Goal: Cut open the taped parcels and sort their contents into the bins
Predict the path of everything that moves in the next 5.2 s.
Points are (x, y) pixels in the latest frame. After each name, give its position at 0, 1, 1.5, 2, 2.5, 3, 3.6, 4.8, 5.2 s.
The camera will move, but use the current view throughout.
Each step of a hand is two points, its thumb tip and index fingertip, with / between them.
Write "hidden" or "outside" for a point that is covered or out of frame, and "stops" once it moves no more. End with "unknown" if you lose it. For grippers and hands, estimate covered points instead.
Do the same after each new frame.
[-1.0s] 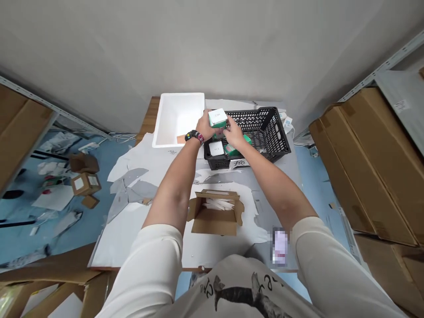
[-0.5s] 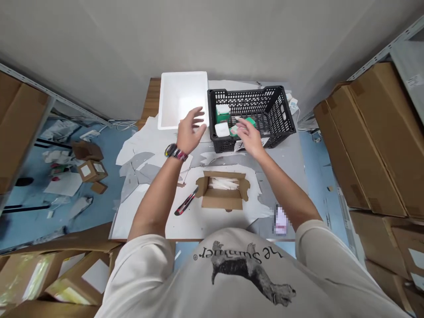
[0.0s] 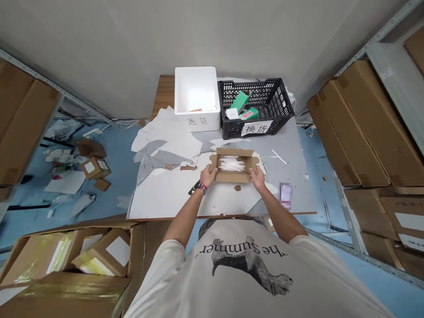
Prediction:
open cardboard box with paper filling: (234, 166) (340, 268) outside outside hidden hidden hidden hidden hidden
large flat cardboard box with white label: (70, 299) (70, 299) (70, 299) (70, 299) (70, 299) outside (78, 309) outside outside
small parcel with white label: hidden hidden hidden hidden outside outside outside outside (1, 279)
left hand: (216, 169)/(213, 166) (308, 243)/(304, 233) (380, 317)/(386, 303) (290, 245)/(295, 226) (174, 249)/(173, 240) outside outside outside (32, 274)/outside
right hand: (248, 167)/(251, 168) (362, 304)/(356, 301) outside (370, 300)/(363, 290) (201, 241)/(206, 231) (82, 313)/(79, 291) (45, 301)/(48, 268) (54, 279)/(72, 248) (9, 265)/(39, 232)

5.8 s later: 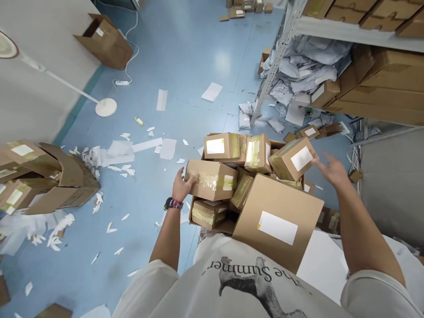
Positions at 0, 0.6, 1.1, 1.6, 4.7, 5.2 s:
yellow-taped cardboard parcel: (212, 179) (211, 183) (252, 202) (210, 208) hidden hidden
taped parcel with handwriting: hidden hidden hidden hidden (358, 293) (377, 311)
left hand: (195, 173)/(186, 166) (198, 185)/(198, 177) (238, 277)/(234, 224) (182, 236)/(182, 210) outside outside
right hand: (308, 156)/(318, 152) (217, 176)/(230, 164) unknown

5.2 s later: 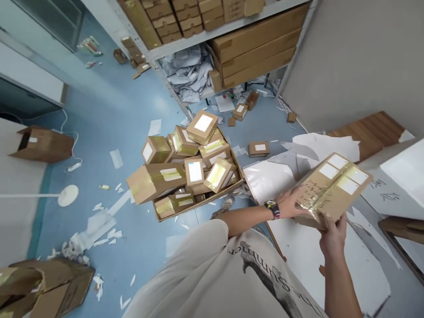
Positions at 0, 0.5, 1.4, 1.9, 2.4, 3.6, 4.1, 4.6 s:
taped parcel with handwriting: (331, 189) (330, 190) (324, 187) (324, 187) (324, 187) (320, 182) (321, 184) (314, 181)
yellow-taped parcel with white labels: (156, 181) (156, 181) (124, 187) (249, 158) (285, 161) (283, 158) stops
red and black utility knife: hidden (273, 210) hidden hidden hidden (298, 219) (339, 255) (337, 260)
left hand: (312, 212)/(310, 189) (236, 182)/(241, 176) (112, 209)/(111, 205) (227, 165)/(219, 148) (260, 168)/(256, 162) (297, 199)/(307, 191) (304, 195)/(303, 182) (296, 196)/(293, 182)
right hand: (330, 213)/(338, 205) (285, 189)/(293, 180) (142, 191)/(147, 163) (263, 171)/(273, 142) (272, 188)/(272, 173) (302, 214)/(306, 217) (341, 248)/(341, 246) (322, 263)/(326, 254)

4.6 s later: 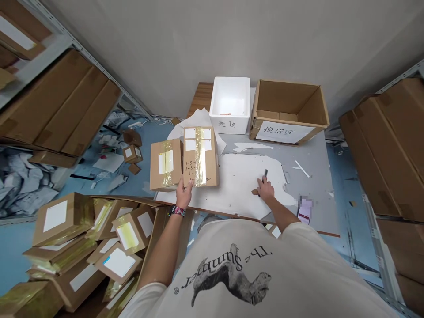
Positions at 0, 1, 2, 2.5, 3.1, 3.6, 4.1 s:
taped parcel with handwriting: (200, 156) (244, 177) (250, 184) (253, 169) (248, 175) (251, 171) (246, 180)
red and black utility knife: (265, 177) hidden hidden hidden hidden hidden (289, 187)
left hand: (192, 180)/(188, 173) (224, 165)/(220, 158) (223, 177)/(224, 169) (221, 180)/(223, 169) (226, 175)/(224, 164) (221, 179)/(220, 167) (217, 175)/(221, 175)
right hand: (260, 189)/(258, 181) (274, 185)/(274, 177) (279, 189)/(279, 186) unknown

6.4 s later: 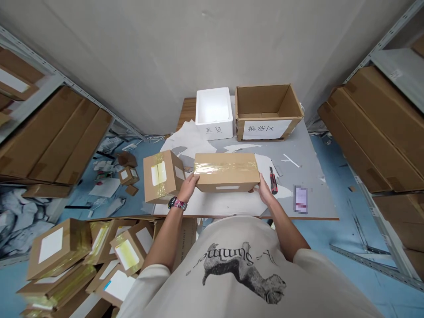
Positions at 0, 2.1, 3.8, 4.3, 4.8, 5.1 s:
taped parcel with handwriting: (227, 171) (235, 167) (237, 173) (237, 173) (233, 173) (233, 175)
red and black utility knife: (273, 181) (273, 181) hidden (267, 147) (246, 156) (241, 165)
left hand: (198, 175)/(200, 173) (217, 172)/(208, 161) (215, 178)/(206, 166) stops

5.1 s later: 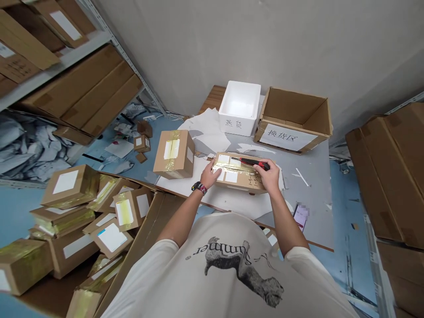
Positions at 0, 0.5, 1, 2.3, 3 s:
red and black utility knife: (256, 163) (233, 163) (228, 165) (229, 164) (237, 167)
right hand: (254, 165)/(257, 162) (238, 165)/(233, 162) (240, 168)/(229, 163) (240, 167)/(228, 162) (251, 171)/(238, 165)

